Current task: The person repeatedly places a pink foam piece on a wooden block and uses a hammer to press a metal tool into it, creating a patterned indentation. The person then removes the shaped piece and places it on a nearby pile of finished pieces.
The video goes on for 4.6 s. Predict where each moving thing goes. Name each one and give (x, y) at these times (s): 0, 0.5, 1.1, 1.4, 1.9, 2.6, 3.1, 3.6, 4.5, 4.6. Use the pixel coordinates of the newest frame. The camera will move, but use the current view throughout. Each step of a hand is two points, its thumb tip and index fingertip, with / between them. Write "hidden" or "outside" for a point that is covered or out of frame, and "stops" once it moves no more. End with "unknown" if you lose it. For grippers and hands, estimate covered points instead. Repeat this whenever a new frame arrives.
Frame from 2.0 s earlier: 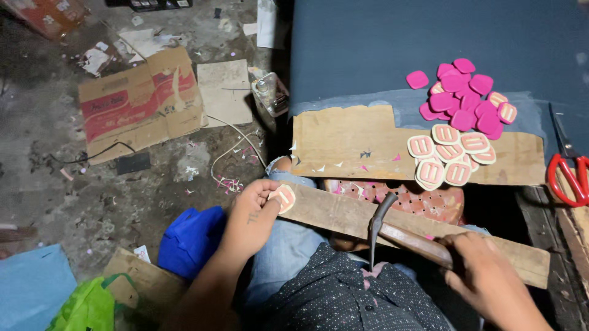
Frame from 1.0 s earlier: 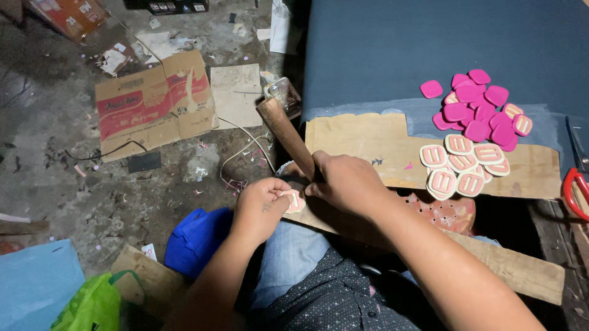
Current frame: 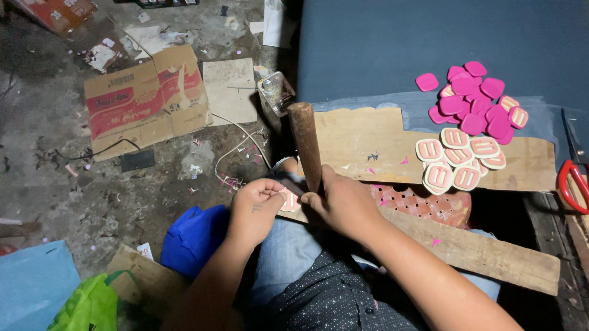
wooden-handled hammer: (308, 156) (320, 153) (304, 157) (297, 152) (300, 154) (277, 153) (289, 159) (292, 151) (296, 160) (293, 158)
right hand: (306, 198)/(321, 181) (306, 196)/(320, 177) (308, 199)/(323, 179) (303, 195)/(317, 178) (306, 198)/(319, 180) (298, 193)/(302, 172) (314, 197)/(316, 178) (307, 193)/(318, 175) (308, 198)/(315, 181) (306, 199)/(314, 181)

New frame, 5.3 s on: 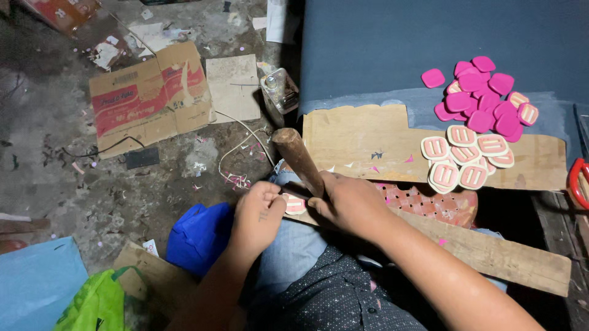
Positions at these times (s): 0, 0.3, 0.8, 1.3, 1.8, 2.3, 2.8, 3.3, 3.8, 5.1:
wooden-handled hammer: (303, 165) (304, 153) (289, 149) (301, 154) (300, 162) (302, 165) (304, 164) (302, 157) (300, 157) (305, 163)
left hand: (283, 198)/(278, 193) (286, 197)/(289, 193) (289, 197)/(292, 196) (285, 196)/(283, 194) (287, 198)/(288, 197) (284, 199)/(286, 197) (282, 198)/(283, 196) (285, 197)/(285, 196) (283, 196)/(282, 193) (286, 199)/(285, 199)
right hand: (310, 204)/(319, 185) (308, 197)/(319, 180) (310, 192)/(311, 172) (311, 197)/(319, 181) (311, 201)/(318, 186) (312, 204)/(316, 187) (311, 205)/(318, 188) (312, 199)/(317, 185) (311, 200)/(316, 185) (313, 202)/(322, 186)

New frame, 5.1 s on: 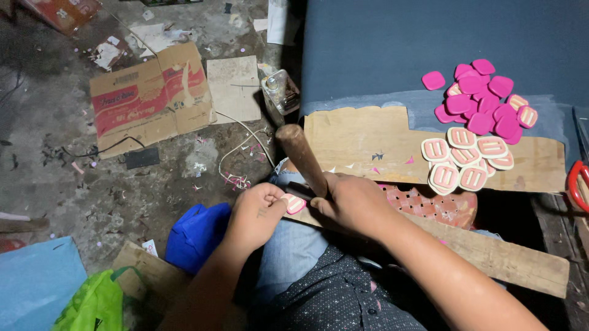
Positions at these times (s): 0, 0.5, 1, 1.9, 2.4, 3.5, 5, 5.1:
wooden-handled hammer: (306, 165) (311, 170) (313, 167) (301, 154) (308, 172) (283, 178) (455, 280) (468, 288)
pink and cream foam piece: (294, 203) (293, 203) (292, 202) (294, 205) (294, 208) (296, 205) (371, 227) (371, 228)
left hand: (287, 200)/(285, 200) (285, 196)/(285, 190) (285, 197)/(286, 196) (286, 198)/(287, 198) (286, 202)/(284, 197) (291, 204)/(288, 203) (371, 240)/(369, 227) (367, 246)/(369, 228)
right hand: (313, 204)/(322, 187) (314, 208)/(323, 190) (314, 207)/(322, 189) (310, 199)/(316, 186) (314, 209)/(321, 192) (313, 200)/(319, 187) (450, 273)/(452, 250) (461, 294)/(461, 247)

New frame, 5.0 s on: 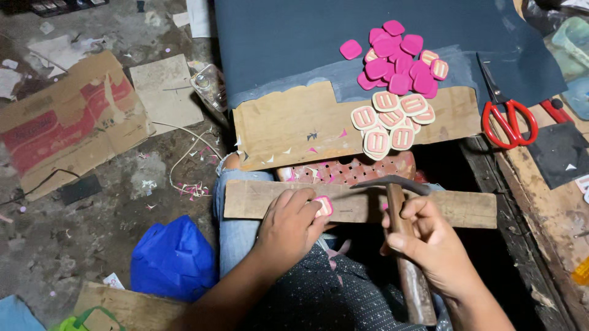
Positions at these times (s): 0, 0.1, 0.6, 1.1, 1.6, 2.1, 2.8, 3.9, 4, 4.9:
wooden-handled hammer: (405, 237) (414, 242) (355, 218) (379, 220) (380, 208) (362, 209) (385, 215) (386, 217) (362, 218) (394, 231)
pink and cream foam piece: (322, 206) (323, 207) (320, 207) (322, 207) (322, 207) (322, 207) (321, 209) (322, 211) (321, 212) (313, 196)
left hand: (324, 219)/(320, 207) (322, 225)/(320, 208) (322, 223)/(319, 211) (324, 222)/(320, 213) (325, 222)/(321, 215) (330, 218)/(320, 216) (327, 221)/(317, 205) (327, 223)/(318, 206) (327, 221)/(317, 206) (315, 204)/(316, 191)
right hand: (399, 232)/(399, 209) (409, 249)/(404, 206) (352, 227)/(350, 207) (355, 223)/(350, 195) (374, 222)/(369, 205) (354, 227)/(350, 207) (364, 226)/(361, 216) (365, 227)/(362, 221) (359, 229)/(357, 230) (396, 205)/(382, 193)

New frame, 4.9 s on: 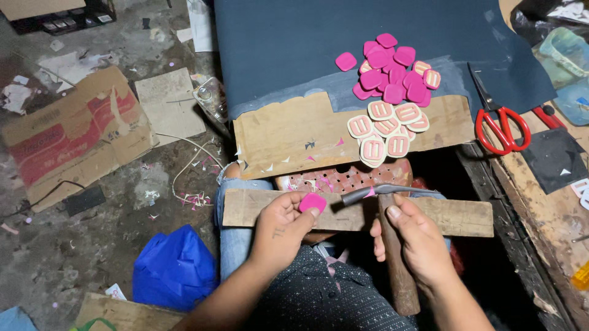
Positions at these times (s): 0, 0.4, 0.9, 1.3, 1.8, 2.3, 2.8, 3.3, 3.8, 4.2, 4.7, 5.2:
wooden-handled hammer: (393, 237) (391, 245) (392, 234) (391, 236) (376, 239) (348, 221) (399, 231) stops
pink and cream foam piece: (312, 204) (318, 219) (311, 209) (317, 221) (311, 209) (305, 197) (331, 213) (409, 86) (408, 80) stops
pink and cream foam piece: (408, 113) (408, 113) (408, 113) (408, 113) (408, 113) (408, 113) (408, 113) (408, 113) (410, 110) (332, 180) (317, 217) (317, 223)
left hand: (314, 211)/(315, 199) (322, 217)/(325, 217) (316, 210)/(316, 201) (323, 221)/(325, 219) (313, 207)/(305, 193) (293, 200)/(298, 192) (326, 215)/(330, 207) (308, 194)/(307, 182) (306, 195)/(305, 184) (324, 202)/(329, 188) (318, 218)/(324, 213) (323, 224)/(324, 223)
right hand: (394, 211)/(380, 200) (389, 214)/(374, 203) (391, 203)/(377, 197) (386, 210)/(371, 204) (375, 208)/(362, 205) (350, 238)/(344, 211) (339, 233)/(342, 209) (414, 88)/(407, 93) (399, 108)/(417, 109) (336, 187)/(342, 178) (331, 212)/(332, 214) (332, 214)/(331, 216)

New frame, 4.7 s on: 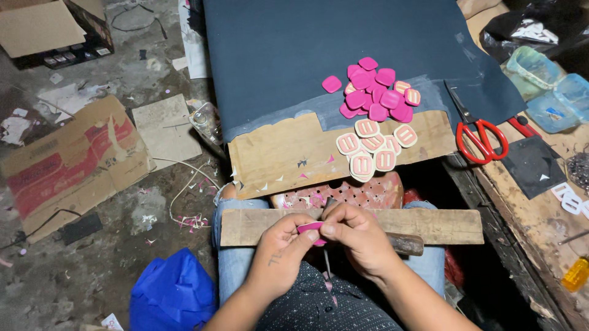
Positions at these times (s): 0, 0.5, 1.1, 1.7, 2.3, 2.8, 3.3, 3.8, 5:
wooden-handled hammer: (396, 243) (396, 243) (396, 243) (396, 243) (396, 243) (396, 243) (339, 234) (343, 234) (398, 243)
pink and cream foam piece: (312, 233) (312, 239) (314, 240) (313, 233) (312, 245) (297, 226) (283, 216) (287, 218) (327, 231)
left hand: (314, 234)/(319, 228) (319, 239)/(319, 238) (316, 242)/(317, 238) (319, 236)/(319, 230) (316, 248)/(315, 245) (300, 232)/(298, 228) (292, 220)/(291, 217) (294, 221)/(294, 215) (330, 234)/(328, 225)
right hand: (326, 227)/(327, 229) (327, 229)/(326, 231) (332, 228)/(329, 232) (332, 227)/(329, 223) (328, 232)/(326, 234) (323, 234)/(322, 223) (335, 219)/(346, 202) (337, 226)/(346, 209) (345, 229)/(338, 234)

